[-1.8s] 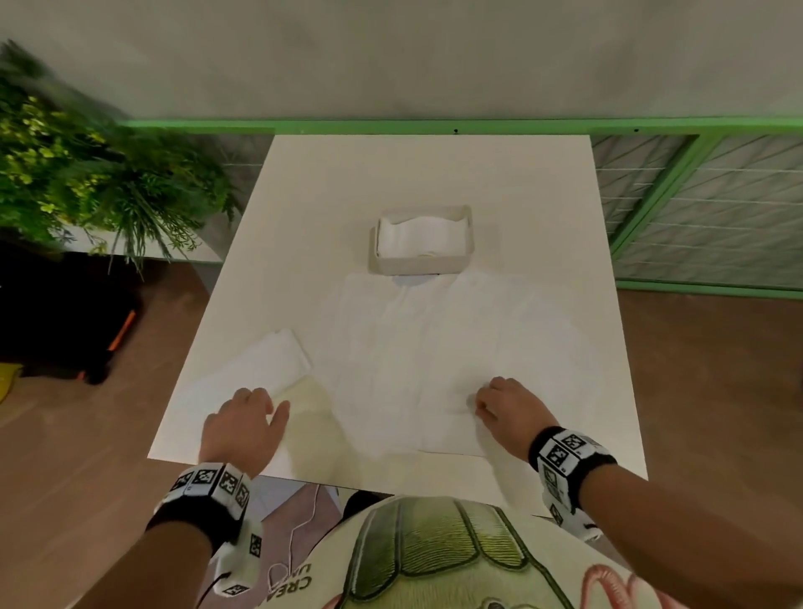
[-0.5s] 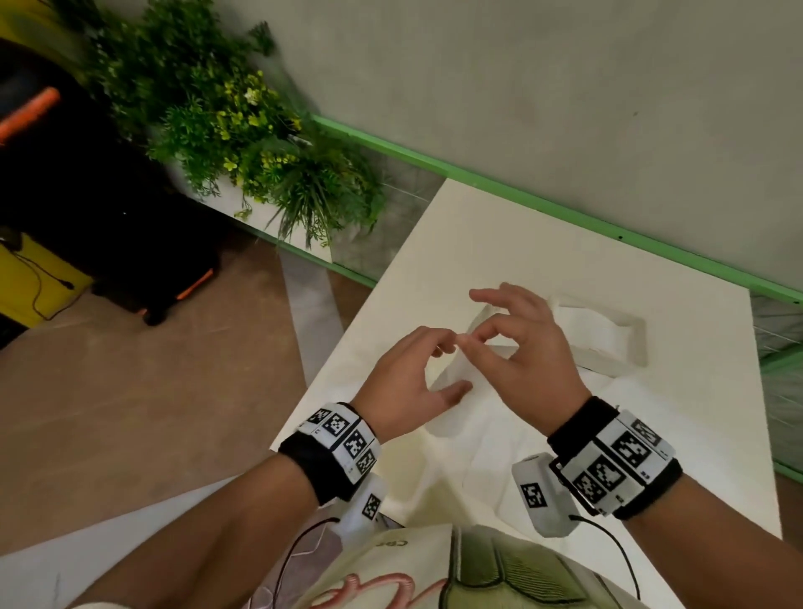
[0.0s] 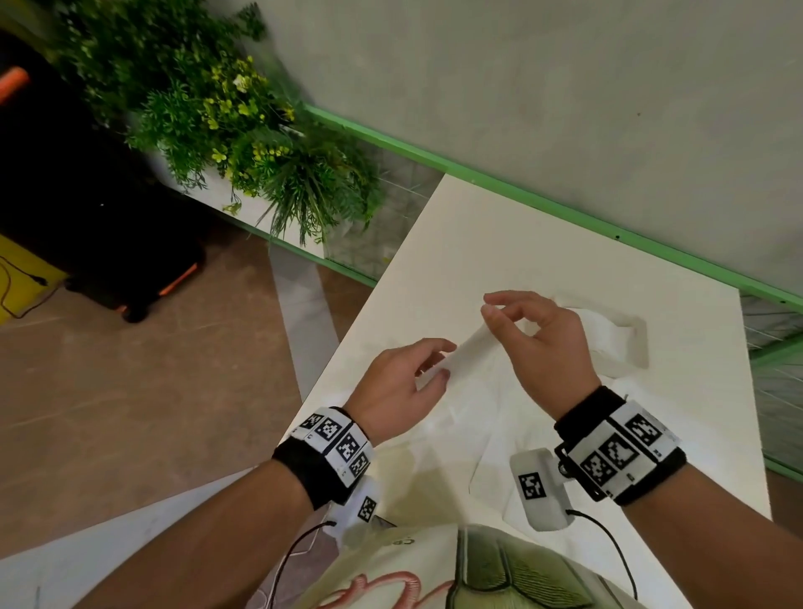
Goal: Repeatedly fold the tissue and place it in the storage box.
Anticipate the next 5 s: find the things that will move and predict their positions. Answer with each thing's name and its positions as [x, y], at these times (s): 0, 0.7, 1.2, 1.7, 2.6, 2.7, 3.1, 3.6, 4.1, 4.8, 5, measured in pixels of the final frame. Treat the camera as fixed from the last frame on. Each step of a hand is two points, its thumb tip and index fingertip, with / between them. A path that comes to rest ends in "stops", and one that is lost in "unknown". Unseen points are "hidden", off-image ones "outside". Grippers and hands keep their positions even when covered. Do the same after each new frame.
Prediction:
white tissue: [469, 370] [403, 436] [382, 417] [381, 417] [404, 416] stops
white tissue: hidden hidden hidden hidden hidden hidden [602, 472] [598, 488] [636, 535] [663, 520] [619, 506]
left hand: [444, 370]/[453, 353] [351, 445]/[353, 435] [332, 423]/[321, 410] [330, 428]/[319, 418] [339, 416]/[306, 392] [354, 431]/[330, 401] [462, 477]/[446, 448] [532, 522]/[521, 509] [612, 515]/[602, 500] [657, 505]/[652, 482] [600, 487]/[612, 465]
right hand: [488, 311]/[492, 331] [442, 421]/[450, 397] [421, 398]/[433, 384] [424, 397]/[434, 398] [593, 472]/[598, 477] [611, 525]/[620, 518] [621, 584]/[622, 555] [624, 550]/[628, 548] [677, 517]/[679, 534] [733, 469]/[672, 488] [643, 481]/[648, 430]

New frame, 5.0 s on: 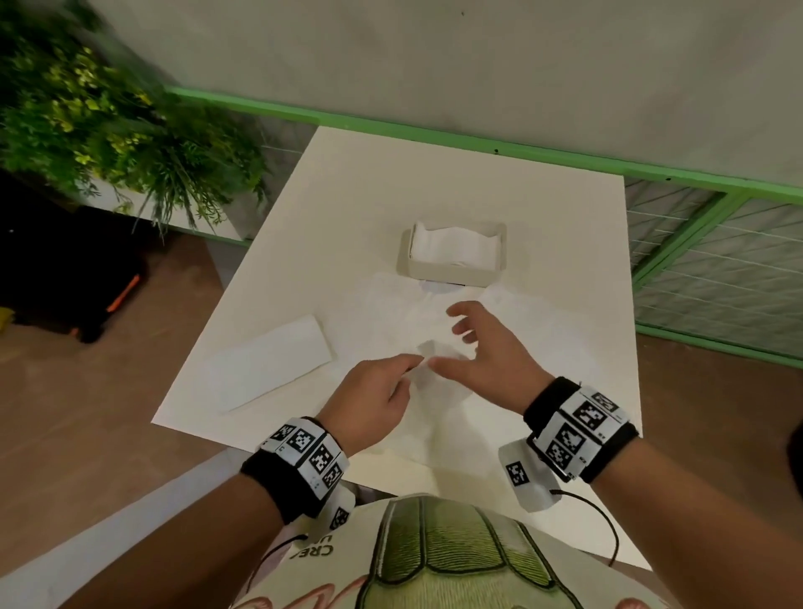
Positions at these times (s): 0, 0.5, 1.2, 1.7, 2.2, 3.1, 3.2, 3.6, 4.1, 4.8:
white tissue: [433, 392] [350, 379] [268, 355] [265, 364] [272, 363] stops
white tissue: hidden hidden hidden hidden hidden hidden hidden [502, 368] [506, 379] [481, 362]
left hand: [406, 377]/[424, 357] [305, 370]/[333, 361] [221, 356]/[220, 355] [217, 355]/[223, 377] [222, 351]/[214, 377] [226, 368]/[215, 364] [246, 376]/[239, 370] [354, 398]/[349, 401] [370, 413]/[366, 418] [482, 367]/[466, 321]
right hand: [429, 362]/[445, 317] [340, 355]/[342, 355] [303, 301]/[307, 315] [295, 315]/[309, 323] [302, 307]/[310, 321] [438, 446]/[450, 407] [450, 436]/[454, 410] [465, 421]/[466, 414] [511, 388]/[509, 383] [488, 325]/[498, 333]

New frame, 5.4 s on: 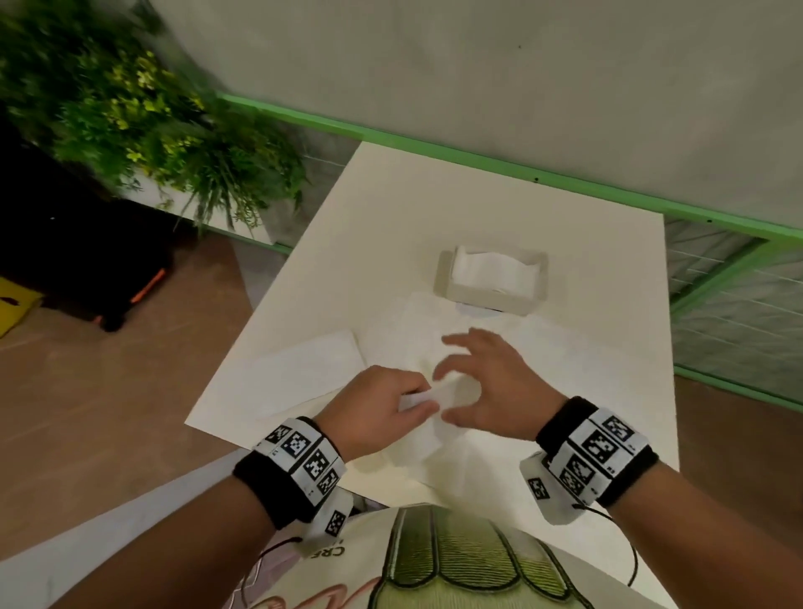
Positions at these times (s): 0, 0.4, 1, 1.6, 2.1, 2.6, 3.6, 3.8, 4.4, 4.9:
white tissue: [433, 412] [342, 401] [298, 372] [310, 373] [310, 373] [310, 373] [310, 373] [310, 373] hidden hidden
white tissue: hidden hidden hidden hidden hidden [467, 419] [511, 412] [495, 395] [404, 356] [322, 380]
left hand: [436, 403]/[423, 410] [307, 405]/[304, 406] [249, 378]/[246, 364] [253, 380]/[238, 367] [304, 393]/[301, 384] [431, 439]/[428, 436] [524, 424]/[519, 396] [519, 420]/[504, 357] [383, 349]/[365, 365] [267, 382]/[272, 371]
right hand: [441, 416]/[433, 376] [393, 393]/[399, 390] [347, 350]/[347, 339] [381, 339]/[382, 332] [480, 510]/[492, 464] [505, 441]/[501, 449] [509, 403]/[528, 428] [509, 386]/[521, 419] [408, 339]/[424, 314] [342, 347]/[351, 351]

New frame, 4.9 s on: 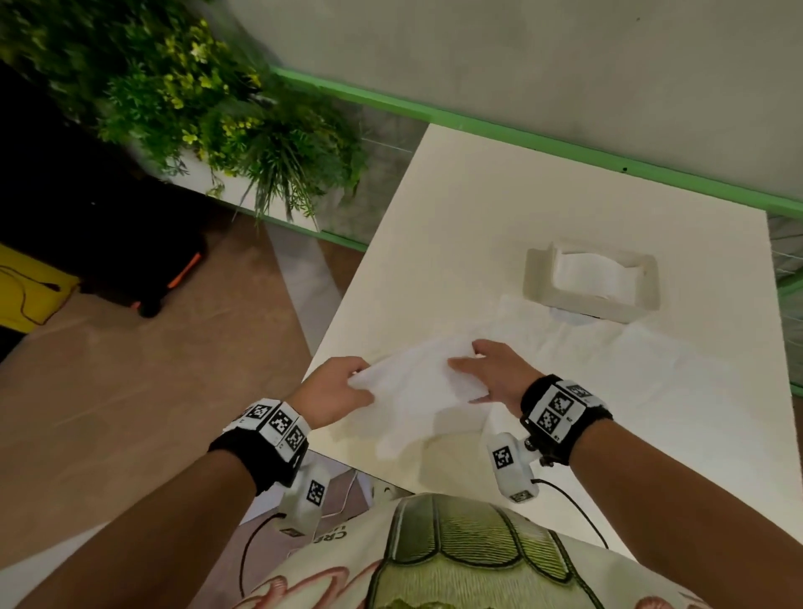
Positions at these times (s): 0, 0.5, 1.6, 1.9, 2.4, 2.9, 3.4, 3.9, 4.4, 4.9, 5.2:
white tissue: [417, 392] [398, 386] [385, 375] [385, 375] [385, 375] [385, 375] [385, 375] [385, 375] hidden hidden hidden
white tissue: hidden hidden [609, 425] [598, 430] [593, 425] [656, 448] [542, 432] [410, 413] [397, 382] [404, 380] [404, 380]
left hand: [374, 399]/[375, 386] [347, 386]/[344, 367] [493, 420]/[495, 425] [517, 446]/[517, 449] [497, 459]/[497, 465] [643, 438]/[605, 382] [528, 424]/[503, 424] [366, 411]/[357, 415] [353, 372]/[351, 370] [343, 369]/[343, 361] [352, 365]/[348, 353]
right hand: [449, 361]/[456, 365] [448, 376]/[462, 378] [627, 456]/[623, 448] [603, 448]/[607, 437] [612, 451]/[608, 447] [629, 394]/[625, 404] [540, 394]/[525, 345] [444, 381]/[465, 397] [437, 369]/[449, 373] [495, 367]/[502, 365] [585, 460]/[618, 450]

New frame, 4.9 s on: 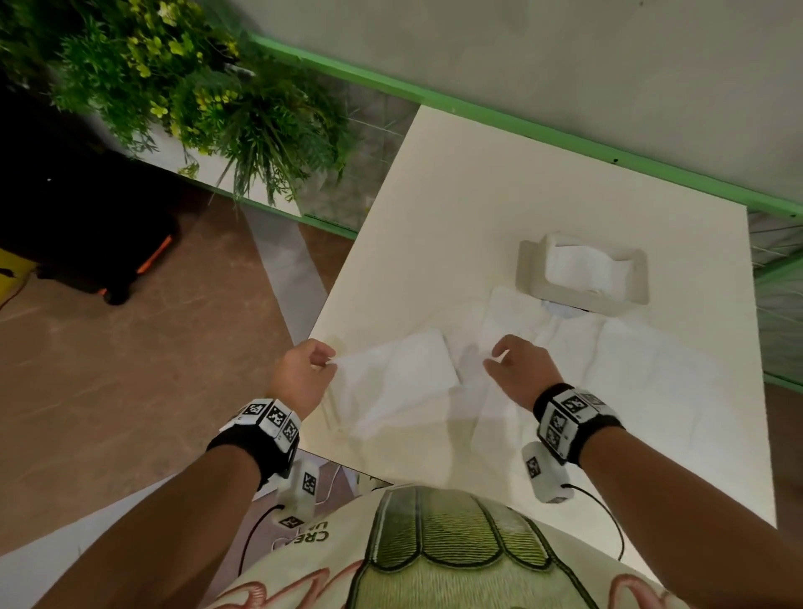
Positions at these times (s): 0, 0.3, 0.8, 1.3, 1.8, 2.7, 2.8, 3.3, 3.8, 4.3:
white tissue: hidden hidden [601, 430] [697, 450] [676, 423] [469, 412] [438, 415] [392, 376] stops
left hand: [332, 365]/[332, 357] [341, 361]/[337, 349] [467, 405]/[464, 384] [699, 474]/[673, 397] [675, 442]/[664, 410] [423, 412]/[424, 423] [394, 404]/[398, 411] [331, 374]/[331, 398] [343, 392]/[339, 410] [459, 420]/[453, 433]
right hand: [487, 361]/[494, 360] [575, 453]/[606, 442] [618, 467]/[617, 463] [699, 420]/[702, 432] [710, 406]/[721, 357] [517, 385]/[516, 391] [485, 398]/[478, 396] [429, 352]/[436, 348] [574, 456]/[597, 430] [620, 459]/[620, 465]

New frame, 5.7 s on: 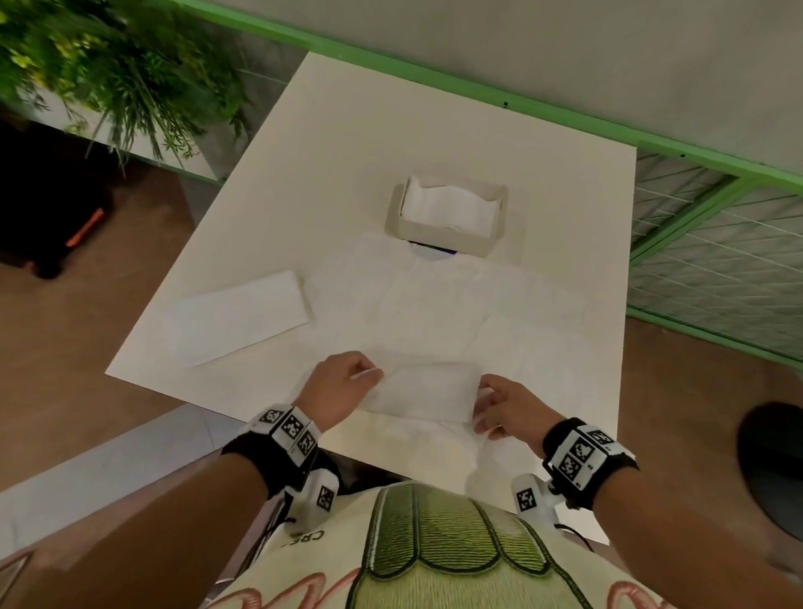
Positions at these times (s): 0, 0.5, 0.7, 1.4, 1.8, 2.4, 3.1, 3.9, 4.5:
white tissue: [424, 392] [422, 395] [410, 395] [375, 387] [313, 347] [217, 322] [237, 315] stops
white tissue: hidden hidden hidden hidden hidden hidden hidden [471, 364] [427, 355]
left hand: [380, 371]/[375, 381] [382, 410]/[380, 389] [368, 420]/[361, 415] [315, 379]/[315, 385] [305, 362]/[320, 315] [179, 320]/[177, 310] [198, 330]/[196, 306] [354, 359]/[357, 335] [420, 346]/[413, 317]
right hand: [489, 423]/[467, 398] [458, 404]/[466, 392] [450, 413]/[451, 404] [416, 424]/[415, 414] [343, 362]/[350, 373] [258, 300]/[267, 290] [448, 371]/[449, 350] [496, 372]/[493, 379] [451, 286]/[403, 323]

